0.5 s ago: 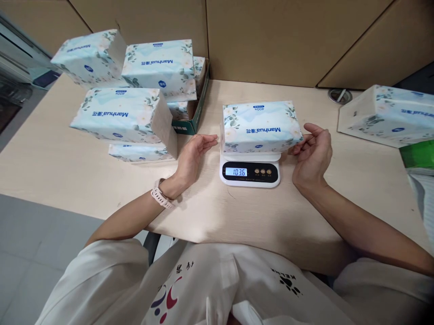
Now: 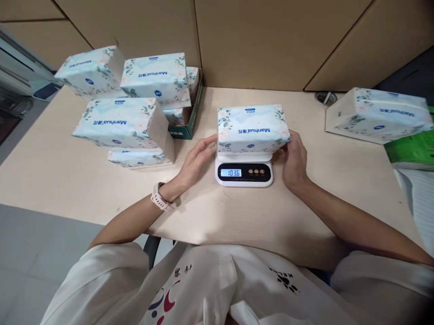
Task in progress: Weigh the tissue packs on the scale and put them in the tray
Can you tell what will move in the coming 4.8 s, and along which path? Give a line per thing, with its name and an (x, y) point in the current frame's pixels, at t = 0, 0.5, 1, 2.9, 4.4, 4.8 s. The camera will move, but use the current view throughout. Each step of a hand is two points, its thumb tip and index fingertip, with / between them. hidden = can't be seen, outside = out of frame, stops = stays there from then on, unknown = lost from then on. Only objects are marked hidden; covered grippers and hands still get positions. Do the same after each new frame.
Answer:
blue floral tissue pack: (252, 129) (307, 111) (316, 110) (322, 113) stops
blue floral tissue pack: (119, 123) (119, 123) (119, 123) (252, 126) stops
left hand: (213, 145)/(219, 140) (286, 127)/(278, 119) (277, 134)/(272, 134) (222, 142)/(223, 118) (198, 163)/(195, 133) (197, 161)/(195, 134)
right hand: (292, 133)/(274, 134) (341, 115)/(327, 123) (278, 131)/(282, 114) unknown

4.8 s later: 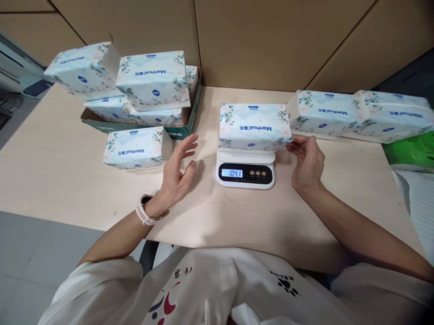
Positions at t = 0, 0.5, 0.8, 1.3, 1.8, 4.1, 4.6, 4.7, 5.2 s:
blue floral tissue pack: (254, 126) (254, 126) (254, 126) (254, 126) (254, 126) (433, 86) (410, 85) stops
blue floral tissue pack: (137, 148) (137, 148) (137, 148) (137, 148) (137, 148) (137, 148) (137, 148) (137, 148) (197, 131)
left hand: (197, 164)/(195, 135) (197, 164)/(195, 135) (197, 163)/(195, 134) (196, 161)/(196, 135) (196, 154)/(199, 131) outside/(378, 122) (36, 140)/(26, 115) (67, 146)/(69, 129) (151, 147)/(165, 115)
right hand: (316, 131)/(285, 138) (314, 131)/(284, 139) (313, 132)/(284, 139) (305, 135)/(284, 140) (303, 139)/(285, 126) outside (217, 150)/(208, 156) (166, 157)/(170, 157) (219, 150)/(208, 128)

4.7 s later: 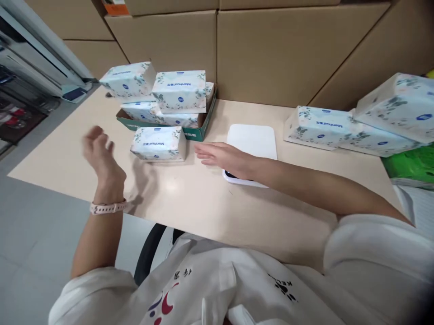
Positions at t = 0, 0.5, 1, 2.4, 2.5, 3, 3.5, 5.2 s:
blue floral tissue pack: (158, 144) (213, 129) (260, 132) (261, 133) (261, 133) (261, 133) (261, 133) (341, 90)
left hand: (110, 131)/(113, 119) (177, 134)/(189, 114) (227, 133)/(229, 123) (204, 138)/(208, 137) (204, 138)/(208, 137) (203, 137)/(208, 137) (202, 137)/(208, 137) (289, 119)/(286, 99)
right hand: (186, 144)/(186, 149) (229, 142)/(221, 128) (301, 133)/(286, 131) (299, 144)/(287, 147) (298, 144)/(285, 147) (295, 144)/(285, 147) (294, 144)/(285, 148) (355, 121)/(351, 99)

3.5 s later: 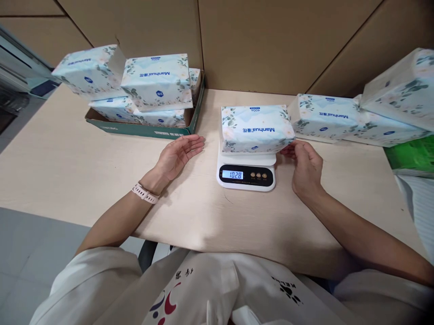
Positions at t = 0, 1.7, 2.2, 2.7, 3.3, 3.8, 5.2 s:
blue floral tissue pack: (256, 128) (354, 75) (361, 87) (345, 72) stops
blue floral tissue pack: (157, 82) (157, 82) (157, 82) (157, 82) (156, 83) (248, 101) (258, 126)
left hand: (191, 138)/(197, 138) (292, 115)/(285, 88) (325, 99)/(316, 86) (223, 59)/(228, 41) (121, 59)/(129, 98) unknown
right hand: (295, 141)/(284, 144) (370, 113)/(362, 84) (395, 103)/(401, 97) (299, 129)/(298, 121) (178, 59)/(177, 81) (310, 89)/(263, 88) (320, 151)/(298, 143)

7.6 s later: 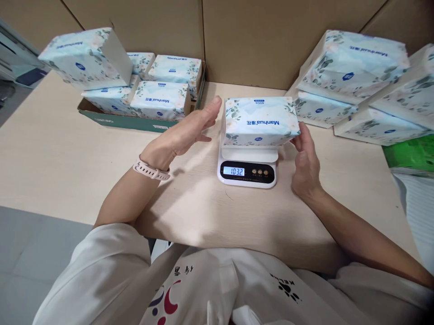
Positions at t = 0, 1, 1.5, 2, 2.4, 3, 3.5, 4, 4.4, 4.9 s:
blue floral tissue pack: (260, 121) outside outside outside stops
blue floral tissue pack: (160, 100) (160, 100) (160, 100) (160, 100) (160, 102) (220, 60) (262, 126) (257, 125) stops
left hand: (225, 95)/(234, 112) outside unknown

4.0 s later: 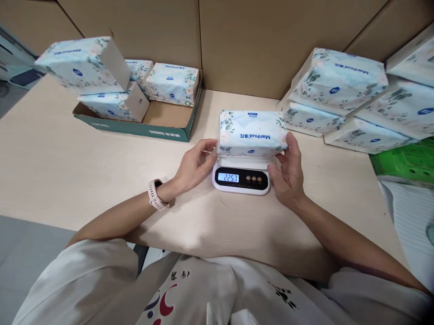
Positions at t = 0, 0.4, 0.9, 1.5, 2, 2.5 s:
left hand: (214, 155)/(218, 144) (208, 152)/(210, 138) (205, 146)/(208, 137) stops
right hand: (264, 169)/(283, 134) (298, 158)/(298, 133) (301, 150)/(286, 138) (299, 152)/(281, 143) (300, 152)/(281, 143) (299, 152)/(279, 148)

